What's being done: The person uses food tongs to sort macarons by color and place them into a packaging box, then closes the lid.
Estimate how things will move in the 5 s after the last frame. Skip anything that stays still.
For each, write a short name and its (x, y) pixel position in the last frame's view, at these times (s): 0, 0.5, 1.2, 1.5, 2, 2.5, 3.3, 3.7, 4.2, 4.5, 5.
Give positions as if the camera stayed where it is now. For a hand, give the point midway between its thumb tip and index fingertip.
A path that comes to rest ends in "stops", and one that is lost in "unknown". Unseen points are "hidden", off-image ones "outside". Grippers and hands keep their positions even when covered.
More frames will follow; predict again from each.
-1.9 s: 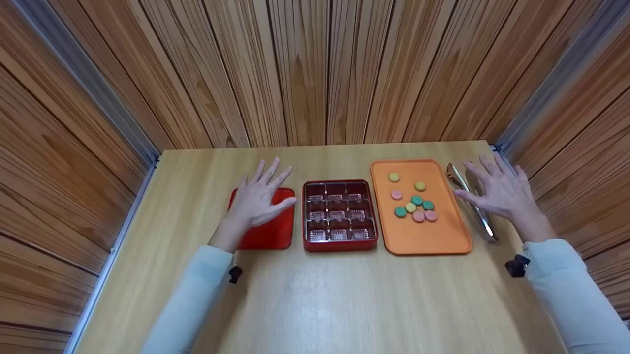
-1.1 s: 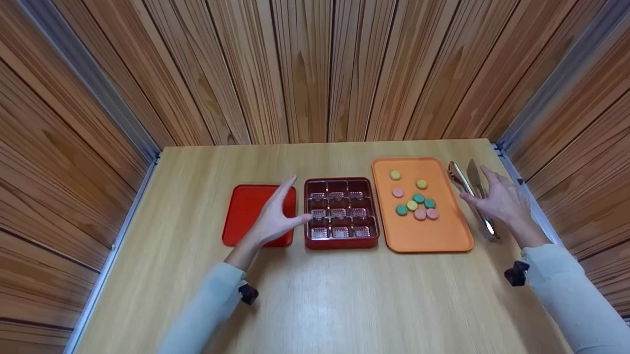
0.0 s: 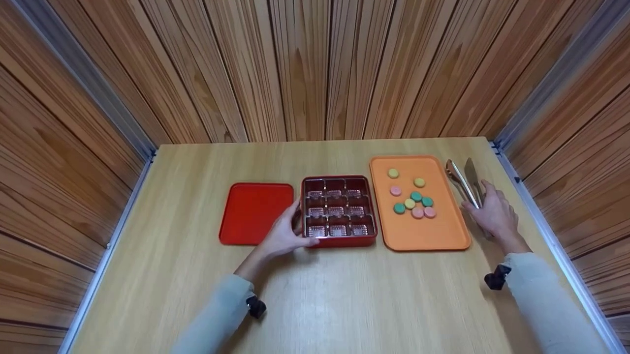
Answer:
metal food tongs: (471, 195) (472, 194) (475, 192) (478, 191) (482, 182) (470, 178) (444, 181) (442, 182) (442, 183) (443, 184) (444, 178)
right hand: (478, 191) (480, 196) (484, 190) (488, 193) (491, 185) (475, 183) (456, 188) (454, 190) (455, 192) (456, 192) (457, 187)

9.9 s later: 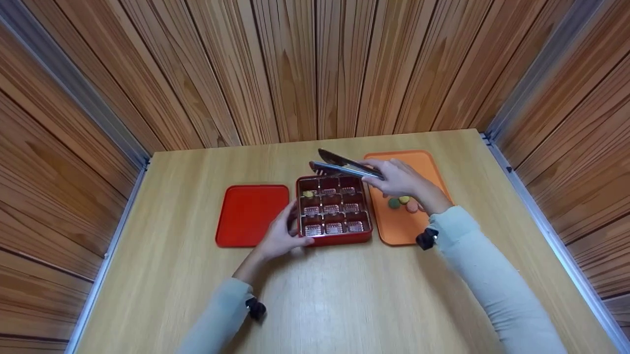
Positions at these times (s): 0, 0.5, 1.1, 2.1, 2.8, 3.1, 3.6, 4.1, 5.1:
metal food tongs: (351, 168) (372, 160) (399, 164) (407, 166) (407, 167) (408, 169) (409, 168) (412, 166) (392, 164)
right hand: (365, 173) (386, 166) (410, 169) (419, 173) (420, 175) (420, 176) (422, 176) (425, 174) (408, 172)

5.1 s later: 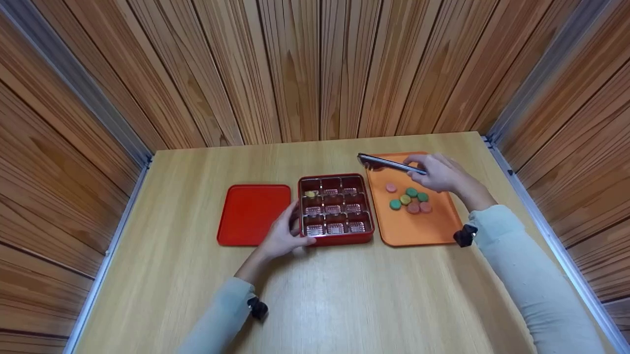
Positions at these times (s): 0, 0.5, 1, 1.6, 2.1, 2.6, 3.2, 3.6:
metal food tongs: (395, 165) (382, 167) (368, 172) (357, 179) (355, 181) (356, 180) (365, 180) (380, 179)
right hand: (410, 173) (399, 175) (386, 179) (375, 184) (373, 186) (374, 186) (384, 186) (397, 184)

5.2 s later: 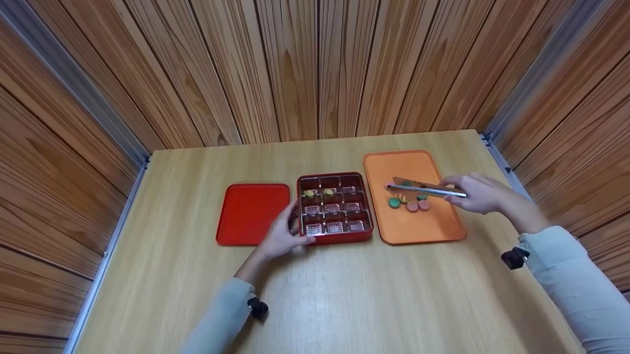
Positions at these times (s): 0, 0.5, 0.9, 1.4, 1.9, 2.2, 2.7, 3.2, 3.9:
metal food tongs: (430, 189) (433, 191) (434, 191) (433, 189) (431, 189) (433, 189) (433, 182) (430, 175) (413, 173)
yellow macaron: (404, 198) (404, 198) (404, 198) (404, 198) (404, 195) (404, 195) (404, 186) (398, 174) (383, 171)
right hand: (445, 196) (448, 197) (449, 197) (446, 194) (445, 193) (446, 194) (447, 189) (444, 182) (429, 180)

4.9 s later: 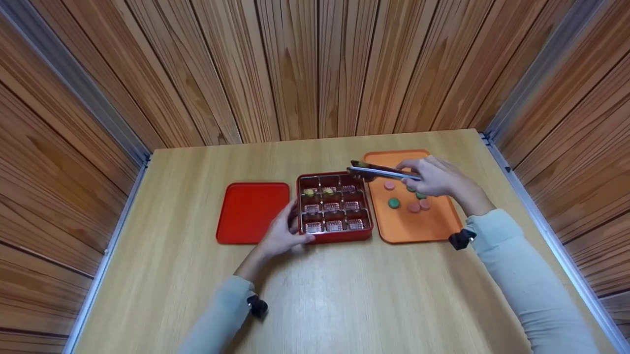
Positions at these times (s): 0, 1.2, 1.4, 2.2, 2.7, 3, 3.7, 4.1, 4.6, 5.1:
metal food tongs: (388, 172) (378, 179) (379, 179) (392, 173) (405, 174) (410, 175) (425, 180) (423, 183) stops
yellow macaron: (357, 172) (348, 186) stops
right hand: (404, 177) (396, 185) (396, 185) (408, 181) (420, 182) (425, 184) (441, 188) (438, 191) (432, 195) (434, 193)

